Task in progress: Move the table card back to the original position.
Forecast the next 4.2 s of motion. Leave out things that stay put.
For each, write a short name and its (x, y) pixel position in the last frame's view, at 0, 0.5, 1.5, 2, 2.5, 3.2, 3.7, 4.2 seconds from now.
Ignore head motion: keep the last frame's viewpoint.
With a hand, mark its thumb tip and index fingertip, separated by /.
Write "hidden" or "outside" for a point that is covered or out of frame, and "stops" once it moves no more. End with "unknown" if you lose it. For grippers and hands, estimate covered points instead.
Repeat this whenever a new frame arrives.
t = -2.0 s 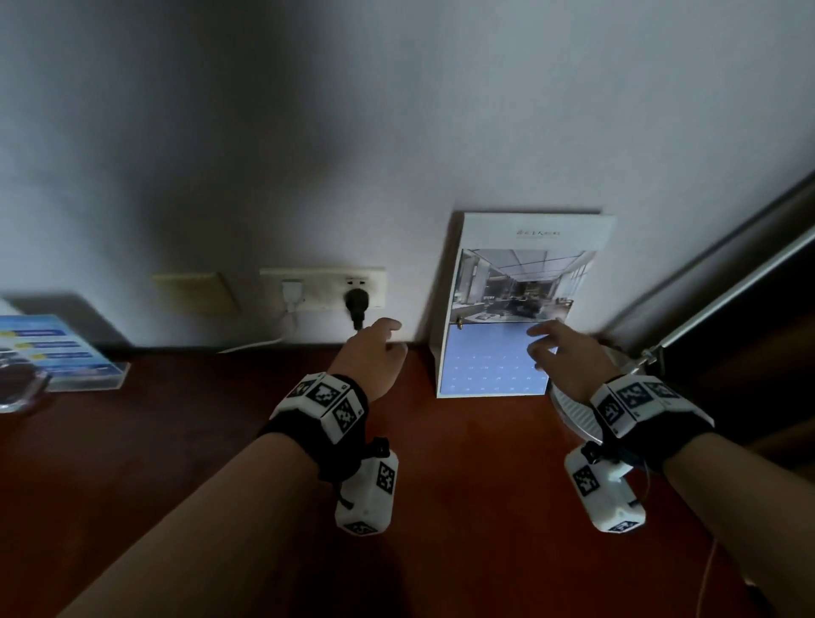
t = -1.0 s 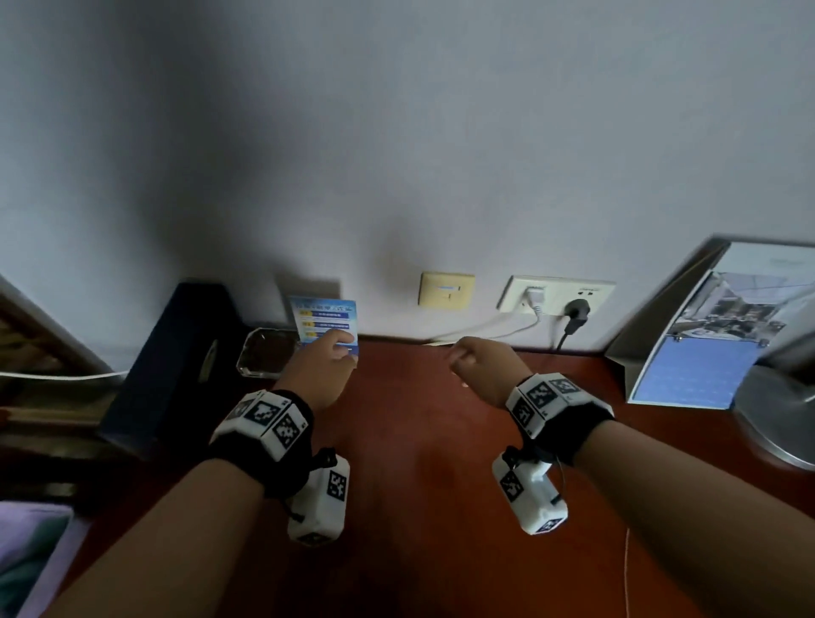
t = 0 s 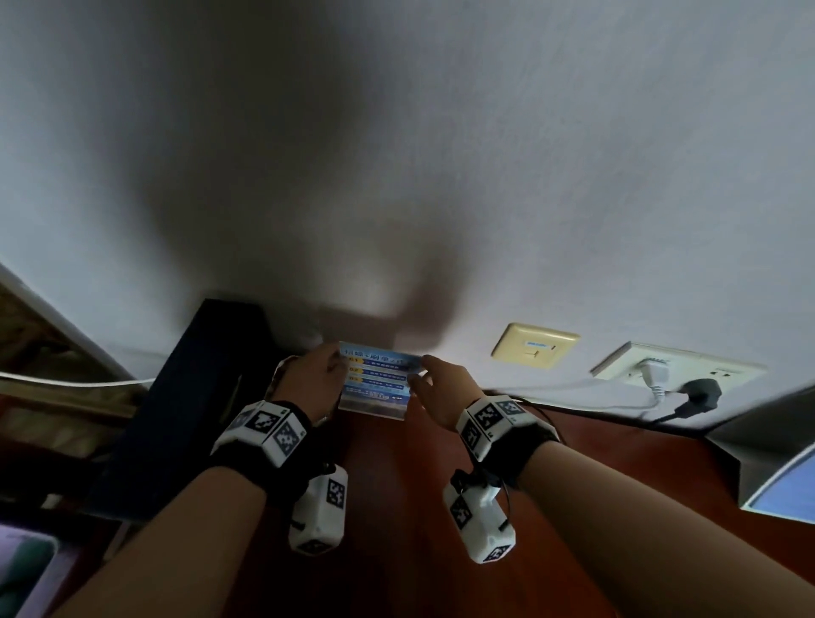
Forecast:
blue table card in acrylic stand: (377, 378) (406, 392) (690, 491) (721, 465) (713, 455) stops
left hand: (342, 355)/(350, 360) (374, 364)/(382, 365) (686, 465)/(673, 480) (724, 440)/(705, 450) (721, 433)/(702, 441) (714, 434)/(694, 426) (721, 458)/(695, 426) (684, 486)/(659, 445)
right hand: (410, 371)/(408, 369) (449, 377)/(440, 377) (764, 480)/(740, 486) (801, 466)/(766, 455) (780, 454)/(758, 453) (778, 459)/(757, 451) (797, 470)/(786, 449) (785, 497)/(778, 501)

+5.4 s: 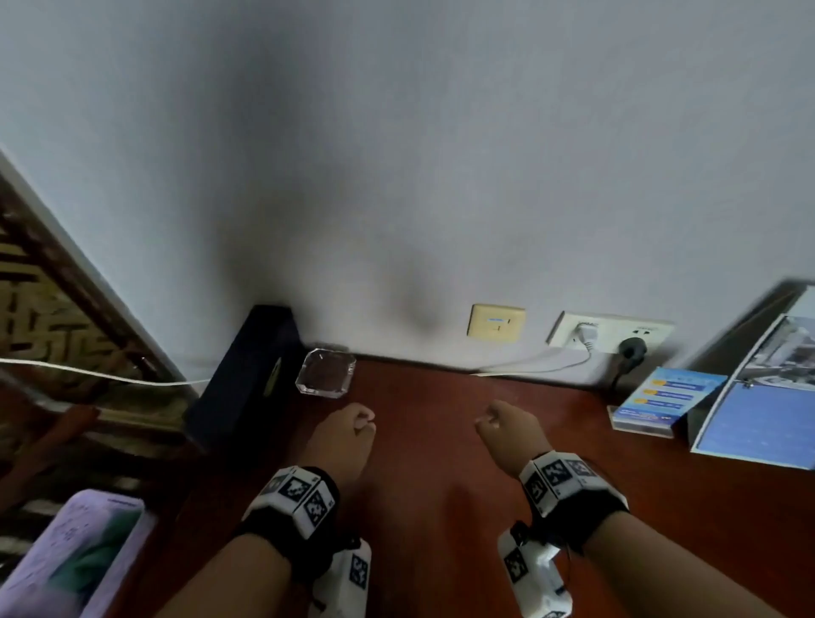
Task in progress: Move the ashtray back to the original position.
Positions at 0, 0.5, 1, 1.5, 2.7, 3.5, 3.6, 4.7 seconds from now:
clear glass ashtray: (326, 372) (326, 372) (329, 371) (331, 374) (377, 380) (512, 415) (522, 416) (569, 411)
left hand: (365, 422)/(370, 416) (307, 393)/(308, 384) (316, 384)/(313, 372) (312, 380)/(307, 379) (360, 378)/(353, 388) (493, 413)/(483, 411) (502, 414)/(492, 412) (555, 417)/(541, 410)
right hand: (477, 418)/(478, 424) (397, 395)/(399, 399) (368, 382)/(367, 382) (342, 376)/(348, 386) (395, 384)/(411, 384) (534, 424)/(544, 425) (542, 426)/(550, 426) (587, 424)/(596, 416)

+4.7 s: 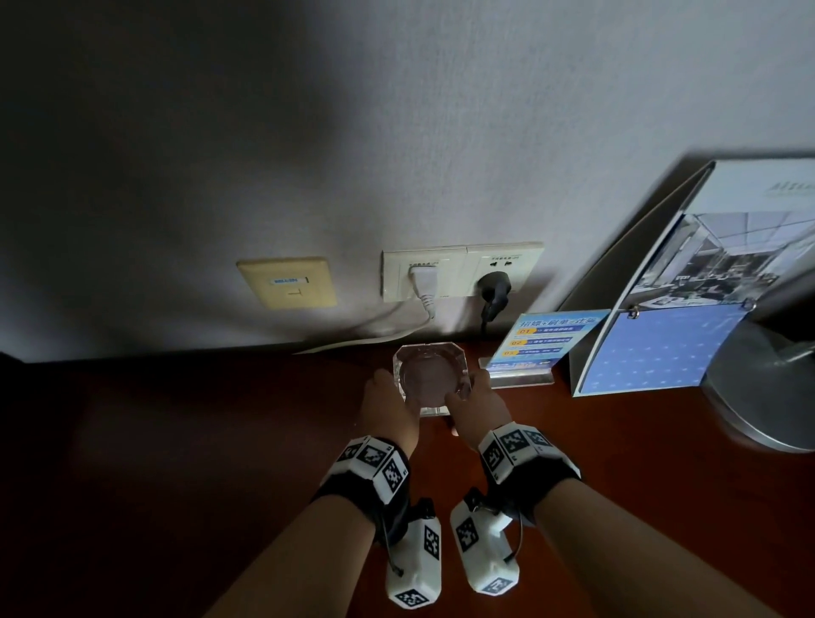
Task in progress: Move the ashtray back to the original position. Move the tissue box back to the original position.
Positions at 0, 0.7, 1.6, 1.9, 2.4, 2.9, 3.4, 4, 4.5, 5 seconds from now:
dark blue tissue box: outside outside outside outside outside outside outside (3, 411) (191, 388) (233, 391)
left hand: (410, 393)/(394, 384) (380, 407)/(376, 385) (57, 489)/(76, 461) outside outside outside outside outside (12, 484)/(33, 411) (80, 450)/(105, 367)
right hand: (452, 393)/(466, 374) (456, 396)/(476, 381) (195, 446)/(198, 441) (35, 453)/(54, 443) outside outside outside (14, 395)/outside (211, 433)/(226, 344) (248, 436)/(273, 354)

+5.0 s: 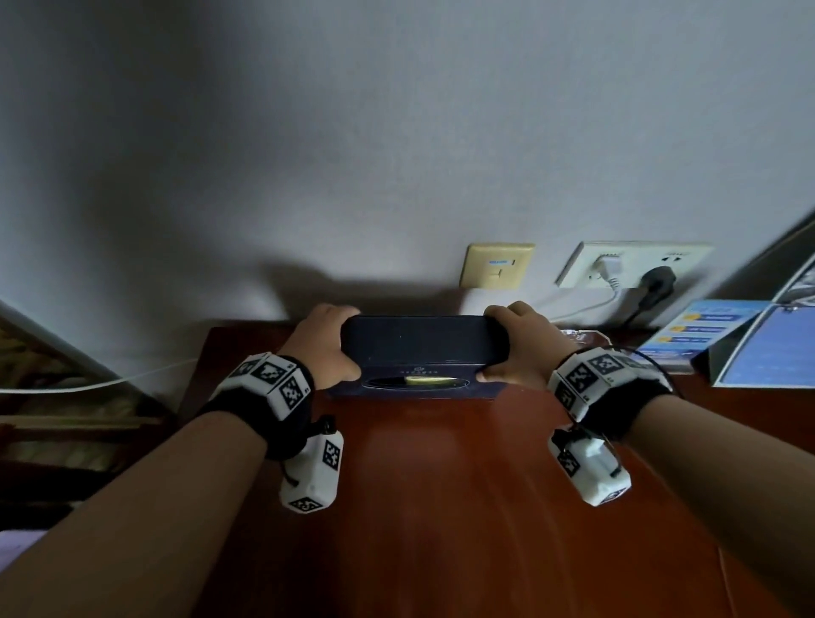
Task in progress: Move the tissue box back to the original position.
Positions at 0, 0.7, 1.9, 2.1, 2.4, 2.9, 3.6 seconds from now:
left hand: (354, 375)/(360, 318) (359, 359)/(343, 292) (369, 344)/(342, 342) (367, 343)/(338, 340) (374, 349)/(343, 343) (377, 344)/(353, 333) (386, 339)/(360, 339)
right hand: (475, 377)/(483, 319) (476, 363)/(493, 314) (467, 364)/(479, 348) (465, 358)/(486, 347) (467, 351)/(488, 347) (478, 345)/(495, 344) (487, 341)/(495, 344)

